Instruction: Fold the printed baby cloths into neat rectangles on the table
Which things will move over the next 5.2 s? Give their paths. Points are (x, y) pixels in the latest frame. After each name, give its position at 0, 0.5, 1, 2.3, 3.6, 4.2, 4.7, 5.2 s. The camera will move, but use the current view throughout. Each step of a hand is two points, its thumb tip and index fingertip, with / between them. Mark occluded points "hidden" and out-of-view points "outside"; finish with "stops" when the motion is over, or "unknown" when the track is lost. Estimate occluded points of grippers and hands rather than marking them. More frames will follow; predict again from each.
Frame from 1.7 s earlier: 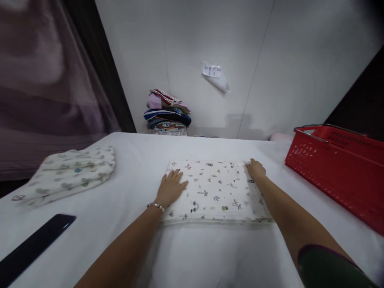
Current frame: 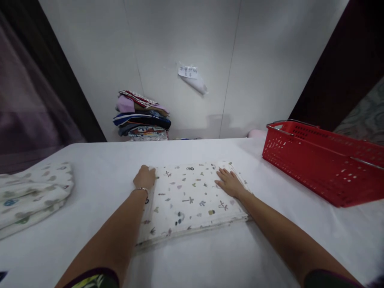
white baby cloth with small colorful prints: (191, 197) (191, 197) (191, 197) (194, 206) (197, 198) (202, 194) stops
left hand: (153, 168)/(147, 168) (164, 183)/(156, 175) (164, 184)/(158, 176) (163, 223)/(160, 208) (161, 224)/(160, 210) (161, 224)/(160, 210) (147, 221)/(148, 212) (141, 229)/(135, 224)
right hand: (216, 182)/(216, 172) (215, 176)/(216, 168) (216, 171)/(219, 165) (247, 192)/(256, 198) (245, 188)/(251, 192) (243, 182)/(245, 183) (239, 190)/(239, 182) (236, 199)/(232, 191)

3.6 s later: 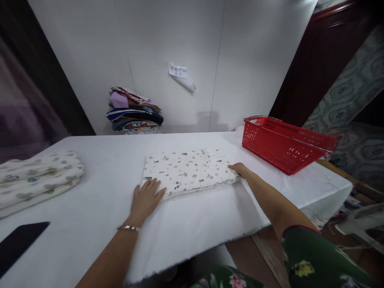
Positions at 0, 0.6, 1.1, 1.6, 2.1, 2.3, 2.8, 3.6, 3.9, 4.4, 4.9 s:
left hand: (163, 189)/(161, 182) (162, 190)/(160, 183) (152, 188)/(151, 184) (148, 193)/(142, 192) (148, 192)/(143, 198) (148, 194)/(141, 195) (153, 191)/(150, 190) (158, 201)/(161, 199) (146, 207)/(151, 202) (135, 211)/(142, 202) (138, 209)/(142, 203)
right hand: (226, 166)/(230, 169) (225, 162)/(227, 164) (222, 168)/(222, 163) (219, 175)/(217, 170) (219, 175)/(216, 170) (219, 175)/(216, 170) (207, 181)/(204, 179) (198, 192)/(195, 191) stops

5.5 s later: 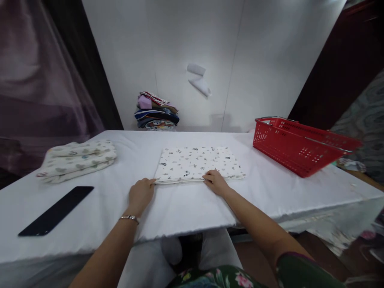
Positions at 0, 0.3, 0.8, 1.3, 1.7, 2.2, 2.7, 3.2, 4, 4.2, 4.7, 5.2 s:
left hand: (151, 184)/(155, 180) (161, 176)/(159, 172) (160, 177)/(157, 171) (159, 178)/(155, 171) (156, 181)/(157, 170) (159, 179)/(158, 175) (174, 164)/(170, 159) stops
right hand: (205, 181)/(202, 179) (204, 181)/(201, 178) (237, 166)/(240, 164) (233, 169)/(239, 170) (236, 170)/(241, 170) (230, 166)/(231, 160) (209, 166)/(210, 160) (175, 148)/(176, 150) (163, 153)/(163, 151) (164, 153)/(164, 151) (164, 151)/(163, 150) (164, 156)/(166, 151)

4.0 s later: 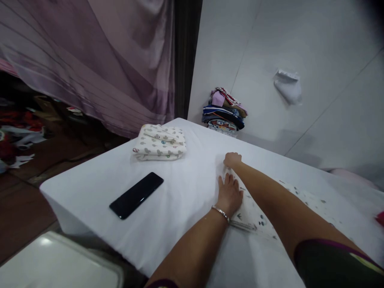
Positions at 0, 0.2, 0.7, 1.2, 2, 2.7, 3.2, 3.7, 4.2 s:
right hand: (227, 163)/(227, 159) (228, 163)/(227, 160) (229, 160)/(226, 158) (230, 168)/(231, 162) (278, 182)/(279, 176) (313, 195)/(320, 200) (320, 192)/(322, 193) (297, 184)/(298, 177) (264, 179)/(264, 170)

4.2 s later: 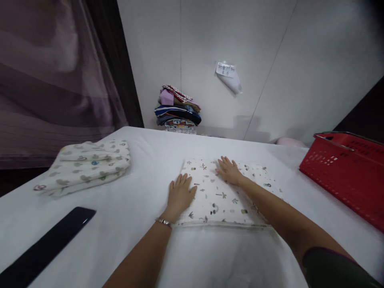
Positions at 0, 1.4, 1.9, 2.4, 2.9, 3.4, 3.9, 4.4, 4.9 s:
white baby cloth with small colorful prints: (226, 191) (226, 191) (226, 191) (233, 192) (232, 196) (230, 193) (232, 191) (228, 190) (212, 190)
left hand: (194, 187)/(192, 178) (195, 185)/(192, 177) (184, 197)/(180, 185) (201, 208)/(197, 197) (281, 232)/(274, 211) (288, 214)/(287, 206) (291, 213)/(289, 207) (281, 202)/(282, 195) (212, 205)/(208, 194)
right hand: (216, 170)/(218, 161) (260, 199)/(260, 187) (279, 197)/(279, 192) (278, 200)/(284, 202) (284, 194)/(285, 197) (282, 191)/(286, 198) (271, 176)/(266, 181) (261, 158)/(262, 153) (205, 153)/(207, 138)

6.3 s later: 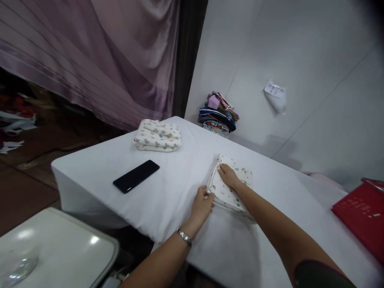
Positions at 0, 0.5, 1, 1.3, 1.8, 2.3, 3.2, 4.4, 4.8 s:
white baby cloth with small colorful prints: (232, 188) (233, 186) (234, 185) (239, 187) (247, 200) (246, 199) (250, 200) stops
left hand: (213, 194)/(208, 187) (210, 189)/(206, 184) (213, 187)/(207, 188) (220, 197)/(214, 197) (237, 221)/(228, 217) (228, 190)/(224, 194) (226, 174)/(223, 176) (222, 166)/(219, 170) (225, 192)/(225, 194)
right hand: (220, 169)/(218, 165) (220, 175)/(219, 168) (251, 194)/(256, 191) (259, 197)/(265, 189) (269, 209)/(270, 200) (248, 208)/(245, 195) (226, 213)/(224, 196) (226, 212)/(224, 195) (239, 204)/(235, 196)

